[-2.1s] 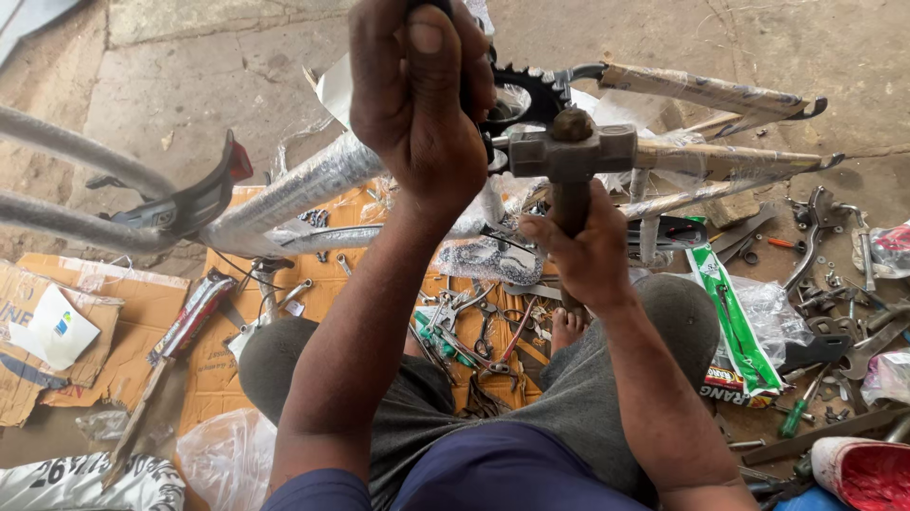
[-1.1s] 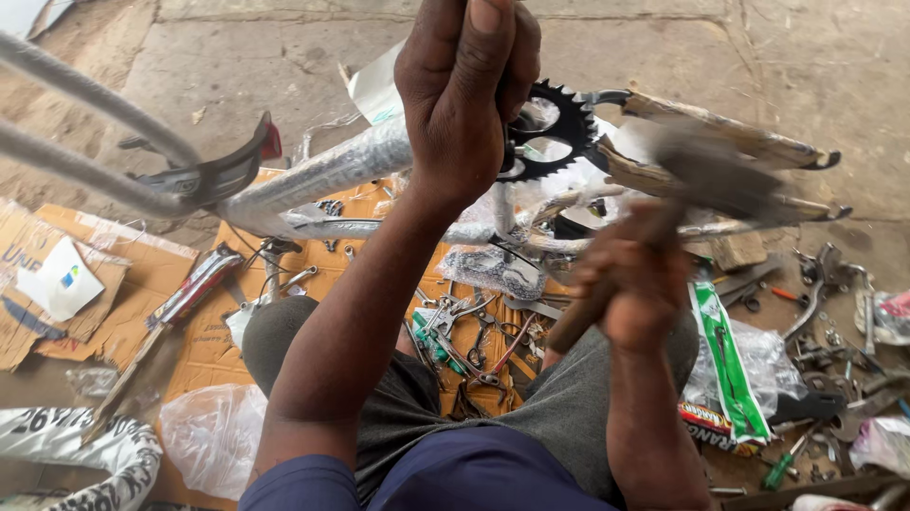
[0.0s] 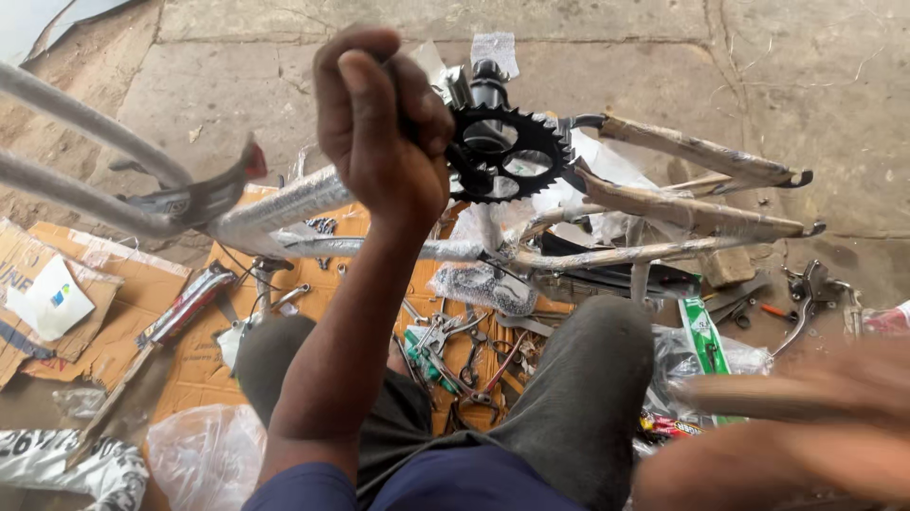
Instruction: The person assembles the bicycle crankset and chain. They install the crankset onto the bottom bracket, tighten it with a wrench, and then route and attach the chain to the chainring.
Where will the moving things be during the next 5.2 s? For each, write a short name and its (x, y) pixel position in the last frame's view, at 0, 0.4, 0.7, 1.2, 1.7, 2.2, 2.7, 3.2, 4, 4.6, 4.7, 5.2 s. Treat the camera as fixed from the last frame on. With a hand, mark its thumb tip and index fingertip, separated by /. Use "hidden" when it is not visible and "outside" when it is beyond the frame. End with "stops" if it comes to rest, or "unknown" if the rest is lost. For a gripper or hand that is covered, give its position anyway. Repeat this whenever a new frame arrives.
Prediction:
steel hammer with wooden handle: (810, 397) (536, 242) (543, 246) (554, 253) (608, 136) (560, 138) (576, 119) (583, 118) (545, 138) (565, 203) (562, 265) (482, 404)
black crankset with toothed chainring: (498, 153) (496, 155) (493, 159) (469, 152) (452, 141) (464, 202) (434, 211) (459, 183) (436, 214) (425, 229) (438, 210) (456, 150)
left hand: (354, 72)/(400, 53) (357, 64)/(397, 54) (361, 75)/(401, 61) (379, 60)/(404, 56) (303, 91)/(330, 87) (297, 195)/(284, 186) (514, 281)/(496, 257) (405, 219)/(374, 177) (423, 256)/(406, 248) (412, 275)/(409, 251) (408, 272)/(400, 244) (407, 285)/(395, 246)
right hand: (691, 299)/(659, 279) (520, 267)/(512, 267) (620, 272)/(609, 249) (543, 301)/(536, 272) (615, 180)/(638, 160) (566, 187)/(575, 155) (568, 176)/(576, 141) (574, 174)/(575, 140) (554, 185)/(556, 155) (541, 229)/(576, 198) (527, 263)/(559, 234) (457, 351)/(468, 368)

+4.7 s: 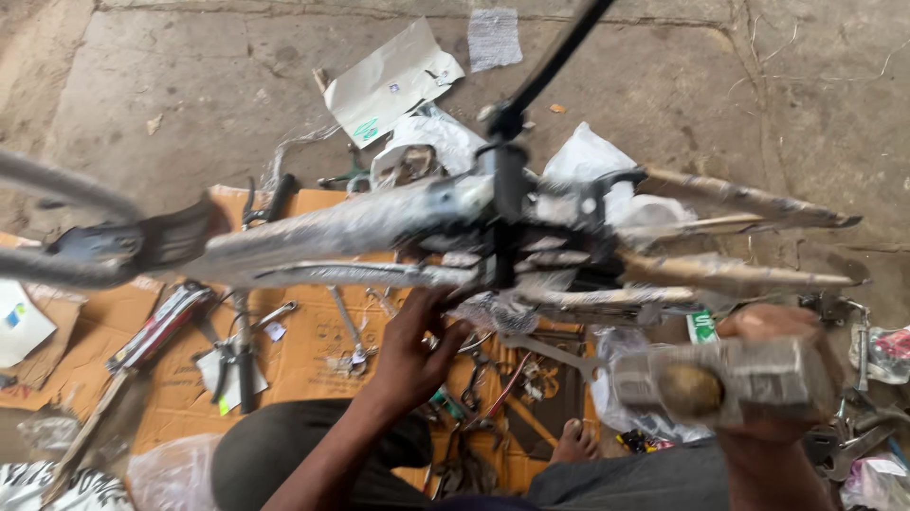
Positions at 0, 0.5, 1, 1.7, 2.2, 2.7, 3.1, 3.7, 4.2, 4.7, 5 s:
steel hammer with wooden handle: (718, 386) (513, 434) (495, 411) stops
black crankset with toothed chainring: (500, 253) (550, 202) (552, 227) (538, 202) (534, 187) (536, 189) (536, 195) (540, 191) stops
small silver nut: hidden hidden hidden hidden hidden (556, 244) (548, 246) (586, 249) (551, 237) stops
left hand: (465, 327)/(454, 291) (467, 346)/(454, 300) (498, 354)/(480, 318) (497, 286)/(486, 269) (516, 286)/(510, 271) (562, 318)/(568, 300) (574, 326)/(575, 297) (578, 330)/(579, 288) (575, 328)/(573, 296) (583, 337)/(568, 307) (578, 332)/(564, 308)
right hand: (638, 349)/(681, 317) (481, 369)/(492, 386) (484, 357)/(483, 356) (501, 352)/(494, 350) (578, 319)/(571, 320) (560, 246)/(569, 242) (549, 259)/(557, 248) (587, 256)/(600, 239) (559, 249)/(576, 242) (560, 250)/(571, 242) (556, 247)/(568, 235)

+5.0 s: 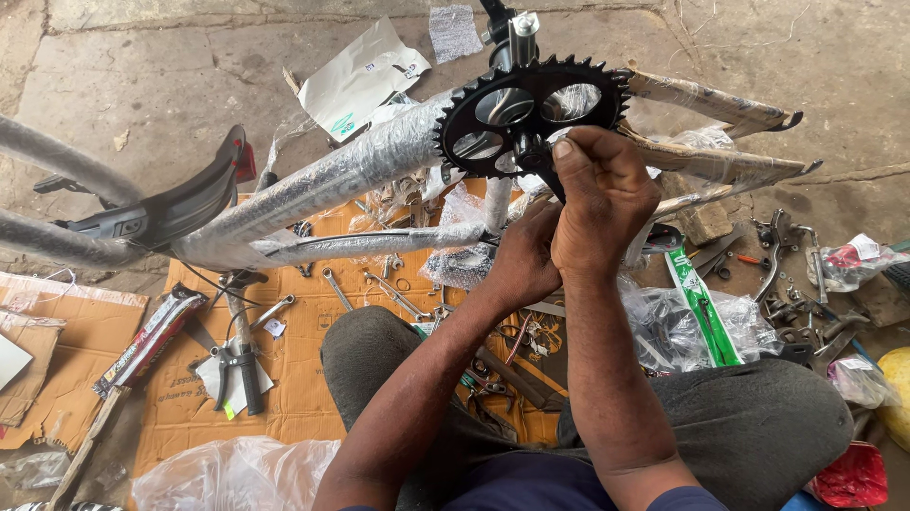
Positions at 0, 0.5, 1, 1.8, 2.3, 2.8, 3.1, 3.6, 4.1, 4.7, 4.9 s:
left hand: (585, 247)/(567, 231) (590, 253)/(573, 225) (587, 249)/(569, 228) (590, 249)/(572, 225) (593, 254)/(572, 228) (595, 255)/(576, 217) (595, 256)/(576, 219) (594, 256)/(575, 209) (591, 249)/(578, 202) (589, 252)/(576, 218) (586, 252)/(579, 213)
right hand: (566, 149)/(576, 135) (567, 143)/(574, 132) (568, 139)/(574, 132) (568, 136)/(579, 129) (574, 136)/(580, 131) (575, 144)/(584, 133) (573, 149)/(581, 138) (578, 124)/(584, 128) (579, 200)/(607, 146) (566, 219)/(604, 162) (588, 220)/(627, 167)

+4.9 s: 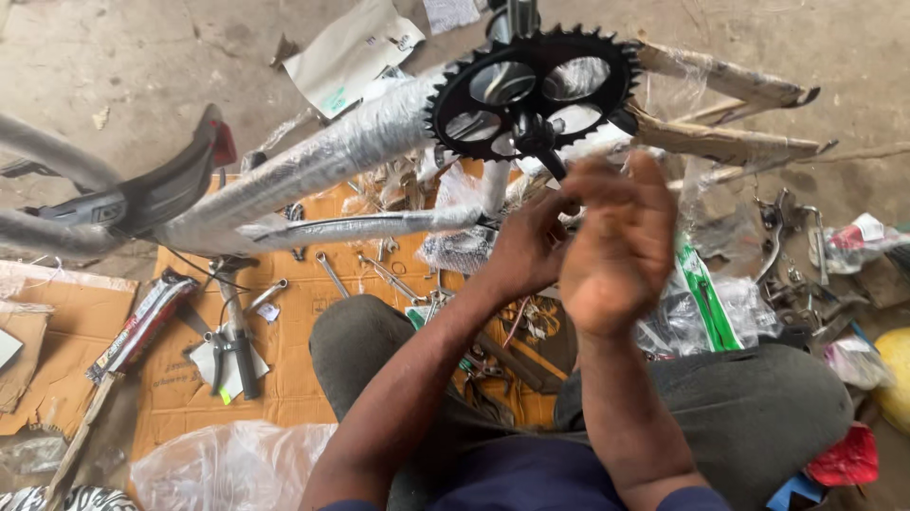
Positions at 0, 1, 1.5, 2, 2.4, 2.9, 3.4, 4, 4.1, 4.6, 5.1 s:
black crankset with toothed chainring: (532, 95) (540, 91) (542, 123) (543, 158) (545, 188) (549, 107) (511, 96) (521, 84) (525, 83) (533, 87) (532, 87)
silver combination wrench: hidden hidden hidden hidden hidden hidden (485, 308) (563, 176) (560, 175) (557, 182) (585, 175)
small silver nut: hidden hidden hidden hidden hidden hidden (532, 134) (544, 127) (545, 126) (555, 128) (556, 126)
left hand: (585, 236)/(578, 195) (569, 205)/(566, 192) (553, 200)/(550, 202) unknown
right hand: (587, 204)/(628, 146) (569, 111)/(567, 138) unknown

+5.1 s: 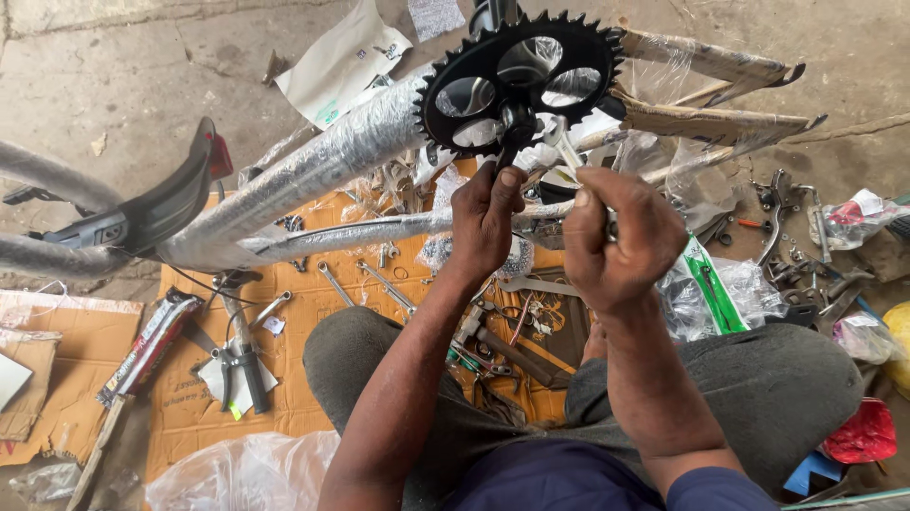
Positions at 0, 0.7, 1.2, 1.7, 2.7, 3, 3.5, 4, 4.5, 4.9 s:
black crankset with toothed chainring: (519, 88) (520, 84) (519, 81) (519, 85) (515, 85) (518, 87) (531, 91) (561, 92) (544, 90) (530, 88)
silver combination wrench: (577, 170) (571, 173) (554, 158) (583, 77) (571, 84) (595, 90) (580, 88) (628, 91) (626, 125) (552, 158)
left hand: (509, 170)/(523, 183) (511, 169)/(521, 184) (509, 166)/(513, 185) (508, 172)/(511, 195) (512, 173)/(506, 201) (508, 172)/(499, 199) (517, 175)/(520, 182) (516, 178)/(517, 192) stops
right hand: (591, 183)/(584, 172) (589, 184)/(592, 175) (560, 169)/(554, 161) outside (596, 33)/(602, 13) (634, 41)/(640, 18) (615, 26)/(604, 31) (674, 37)/(662, 52) (670, 107)/(659, 122) (543, 174)/(550, 145)

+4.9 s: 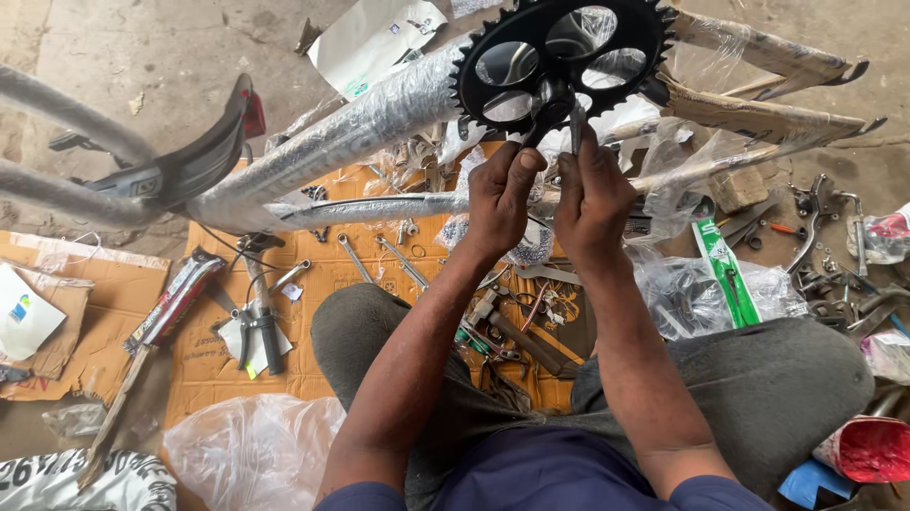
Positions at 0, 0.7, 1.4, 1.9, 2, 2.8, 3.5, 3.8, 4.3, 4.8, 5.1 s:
black crankset with toothed chainring: (562, 64) (578, 57) (538, 77) (533, 64) (534, 60) (557, 90) (497, 182) stops
silver combination wrench: (579, 139) (595, 143) (574, 174) (613, 94) (618, 83) (421, 226) (506, 280) hidden hidden hidden hidden
left hand: (527, 154)/(539, 171) (554, 150)/(559, 160) (546, 156)/(554, 172) (550, 145)/(562, 172) (547, 144)/(565, 168) (553, 168)/(556, 169) (521, 224)/(499, 226) (525, 242)/(509, 238) (443, 276)/(436, 270) (340, 249)/(331, 243) (338, 257)/(337, 258)
right hand: (568, 156)/(578, 124) (572, 165)/(580, 133) (626, 171)/(615, 158) unknown

